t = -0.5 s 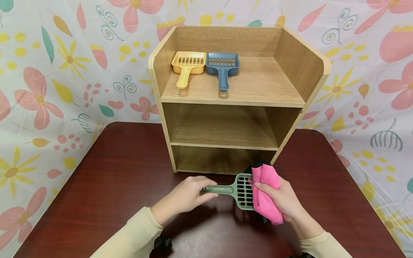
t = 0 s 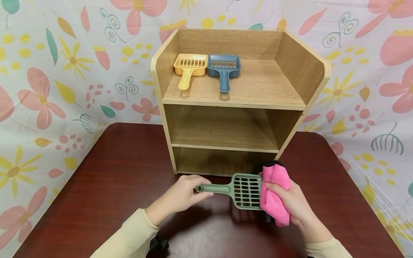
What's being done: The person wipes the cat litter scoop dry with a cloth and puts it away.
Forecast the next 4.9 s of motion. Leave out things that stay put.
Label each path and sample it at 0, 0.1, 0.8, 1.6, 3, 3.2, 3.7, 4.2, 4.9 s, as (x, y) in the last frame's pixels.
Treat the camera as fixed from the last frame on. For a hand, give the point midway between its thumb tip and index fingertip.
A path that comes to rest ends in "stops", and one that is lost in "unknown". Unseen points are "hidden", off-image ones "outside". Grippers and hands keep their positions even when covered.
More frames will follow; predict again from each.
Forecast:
green cat litter scoop: (241, 191) (239, 187) (242, 167) (253, 109) (262, 84) (261, 83) (261, 78) (259, 73) (259, 69)
pink and black cloth: (274, 193) (280, 193) (284, 201) (283, 205) (284, 207) stops
left hand: (219, 191) (216, 189) (211, 172) (222, 127) (276, 113) (278, 110) (279, 100) (276, 99) (272, 103)
right hand: (273, 181) (279, 180) (285, 187) (284, 192) (285, 194) stops

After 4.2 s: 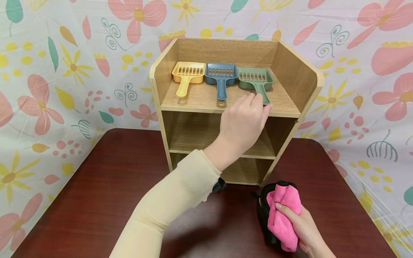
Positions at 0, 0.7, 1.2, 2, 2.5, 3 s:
pink and black cloth: (282, 215) (283, 214) (289, 202) (297, 197) (298, 199) hidden
left hand: (271, 106) (267, 110) (229, 148) (181, 176) (176, 178) unknown
right hand: (283, 202) (284, 200) (293, 188) (307, 185) (316, 194) unknown

